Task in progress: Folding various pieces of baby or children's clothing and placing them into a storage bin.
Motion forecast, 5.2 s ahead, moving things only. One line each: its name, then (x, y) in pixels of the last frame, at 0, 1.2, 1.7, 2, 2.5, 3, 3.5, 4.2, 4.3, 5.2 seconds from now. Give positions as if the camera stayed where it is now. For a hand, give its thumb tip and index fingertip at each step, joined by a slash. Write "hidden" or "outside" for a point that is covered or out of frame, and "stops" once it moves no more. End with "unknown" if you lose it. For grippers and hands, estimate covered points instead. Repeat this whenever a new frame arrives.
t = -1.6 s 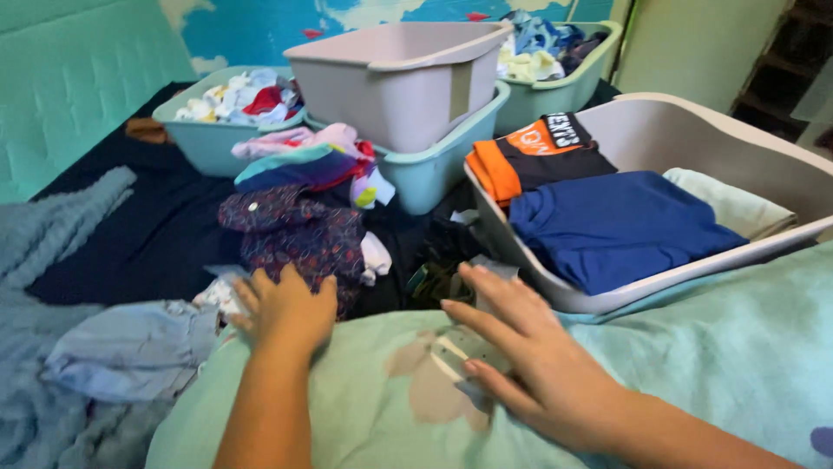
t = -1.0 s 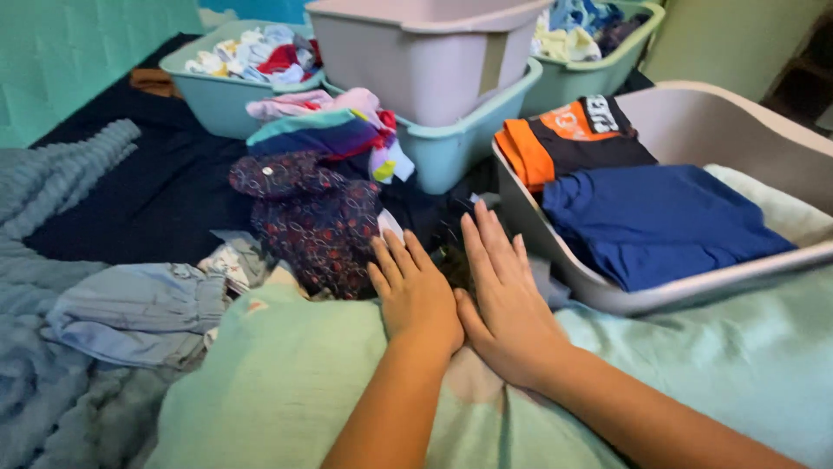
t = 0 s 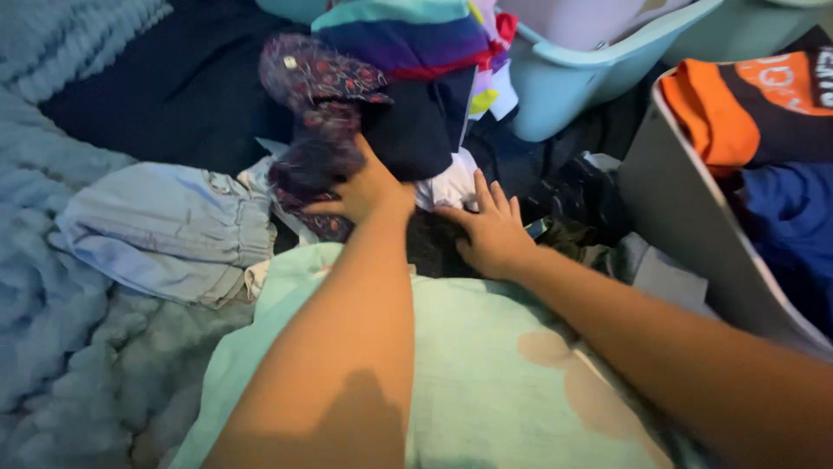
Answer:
white shorts with pink lettering: (449, 185) (460, 175) (680, 171) outside outside outside outside outside outside outside
grey Mess Maker T-shirt: hidden hidden (630, 229) (799, 311) (799, 361) (799, 361) hidden hidden hidden hidden
dark purple patterned garment: (319, 137) (327, 116) hidden hidden hidden hidden hidden hidden hidden hidden
folded clothes stack with striped top: (404, 36) (433, 35) (461, 94) stops
pale pink small garment: hidden hidden (647, 318) (796, 413) outside stops
left hand: (418, 187)/(352, 131) (372, 181)/(356, 163) (614, 259)/(619, 210) outside (738, 223)/(774, 34) outside outside unknown
right hand: (463, 247)/(438, 205) (482, 249)/(480, 212) (664, 262)/(691, 201) (827, 303)/outside outside outside outside unknown

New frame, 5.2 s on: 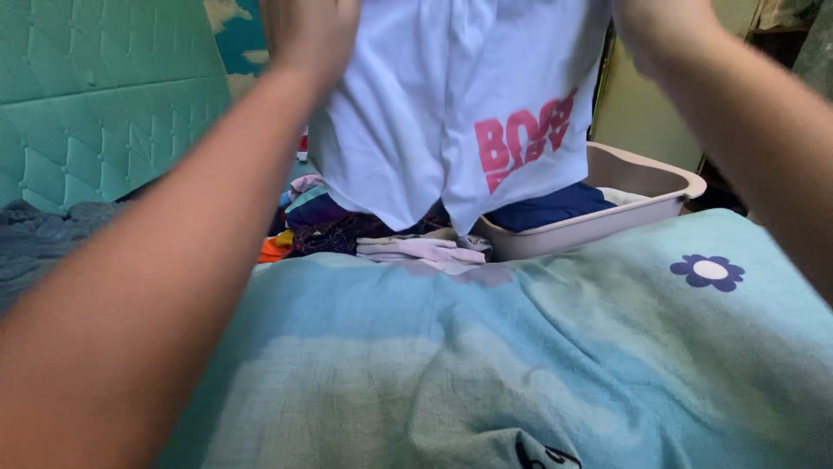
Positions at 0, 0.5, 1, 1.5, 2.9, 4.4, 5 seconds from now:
white shorts with pink lettering: (456, 111) (429, 265) (445, 272) (442, 280) (491, 221) (475, 193) (485, 198)
right hand: (592, 42)/(597, 39) (519, 279)/(524, 258) (534, 262)/(531, 249) (573, 319)/(553, 318) (596, 151)/(581, 137) (503, 80)/(495, 74) (514, 74)/(503, 84)

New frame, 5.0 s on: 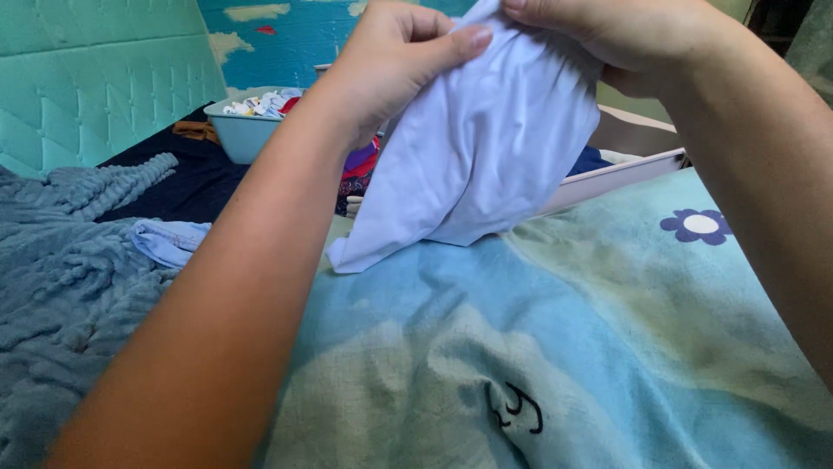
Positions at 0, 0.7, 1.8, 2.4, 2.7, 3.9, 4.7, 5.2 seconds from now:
white shorts with pink lettering: (482, 143) (484, 148) (422, 91) (448, 229) (448, 241) (440, 252) (451, 246) (407, 255)
left hand: (485, 43)/(476, 63) (421, 166)/(418, 154) (331, 42)/(334, 26) (377, 279)/(390, 270) (378, 300)/(396, 288) (344, 226)/(325, 218) (410, 266)/(385, 236) (359, 148)/(417, 187)
right hand: (515, 2)/(503, 16) (547, 7)/(549, 3) (564, 23)/(548, 18) (569, 198)/(561, 206) (563, 208)/(574, 222) (561, 237)/(535, 220) (548, 183)/(531, 177) (416, 173)/(414, 134)

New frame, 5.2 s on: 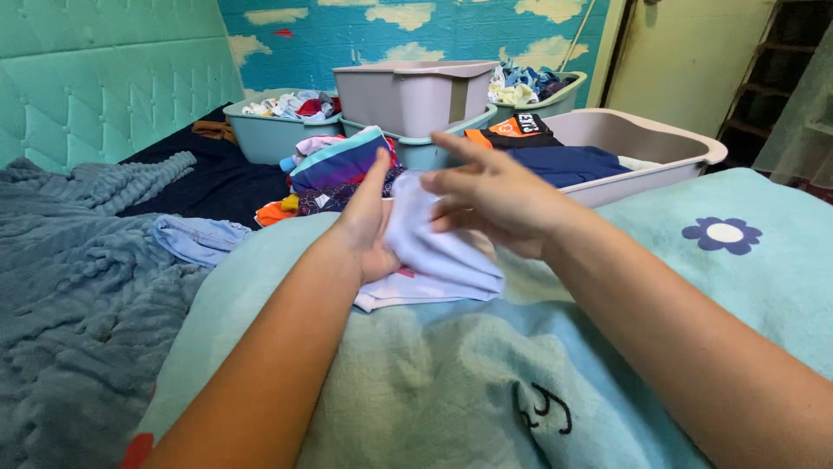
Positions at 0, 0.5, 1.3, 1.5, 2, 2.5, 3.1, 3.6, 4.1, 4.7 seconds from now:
white shorts with pink lettering: (436, 254) (413, 242) (421, 269) (428, 259) (429, 267) stops
grey Mess Maker T-shirt: (471, 201) (471, 201) (471, 201) (471, 201) (471, 201) (464, 204) (478, 198) (519, 251) (517, 244) (516, 255)
left hand: (382, 152)/(437, 192) (384, 195)/(403, 194) (419, 211)/(418, 191) (424, 259)/(417, 230) (427, 258)/(420, 235) (436, 260)/(425, 231) (428, 242)/(426, 237) (455, 199)/(430, 209) (460, 216)/(447, 198) (487, 215)/(479, 203)
right hand: (439, 177)/(436, 140) (498, 177)/(486, 162) (434, 212)/(427, 199) (436, 266)/(433, 236) (452, 238)/(449, 229) (485, 213)/(488, 198) (551, 204)/(544, 204) (599, 223)/(594, 218) (569, 216)/(572, 201) (563, 212)/(556, 197)

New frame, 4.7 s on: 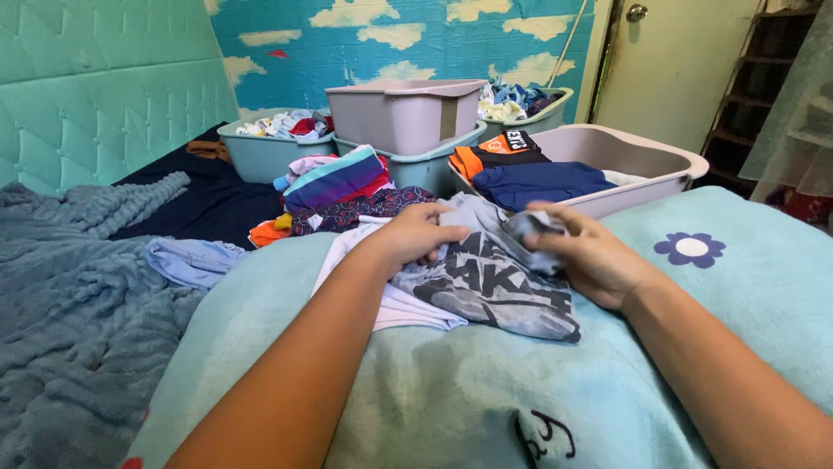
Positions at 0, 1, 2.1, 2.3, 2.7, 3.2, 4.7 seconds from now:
white shorts with pink lettering: (391, 297) (373, 267) (268, 290) (263, 292) (277, 295) stops
grey Mess Maker T-shirt: (495, 271) (505, 263) (500, 265) (499, 266) (504, 264) (507, 275) (513, 279)
left hand: (469, 231)/(463, 219) (374, 227)/(357, 227) (371, 266)/(352, 239) (370, 266)/(349, 245) (467, 206)/(451, 188) (465, 248)/(499, 230) (499, 268)/(494, 242)
right hand: (541, 226)/(535, 213) (585, 206)/(569, 201) (578, 209)/(562, 205) (573, 208)/(561, 206) (559, 207)/(542, 207) (544, 230)/(514, 220) (547, 221)/(522, 226)

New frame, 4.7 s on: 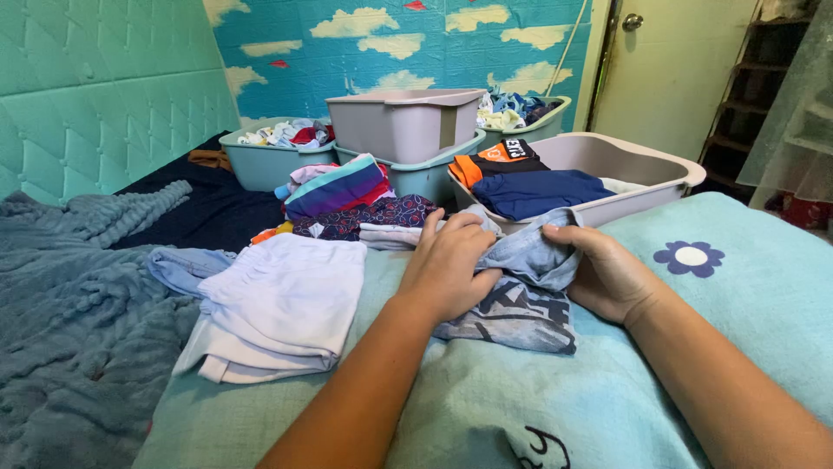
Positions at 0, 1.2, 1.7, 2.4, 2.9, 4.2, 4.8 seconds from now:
grey Mess Maker T-shirt: (514, 287) (515, 285) (514, 275) (505, 223) (503, 218) (483, 90) (496, 93)
left hand: (500, 275)/(495, 249) (499, 272)/(490, 247) (492, 265)/(471, 237) (434, 122)/(435, 110) (364, 185)/(364, 177) outside outside/(343, 2)
right hand: (548, 228)/(522, 232) (548, 226)/(524, 233) (552, 224)/(528, 221) (595, 170)/(582, 168) (618, 129)/(609, 138) outside outside

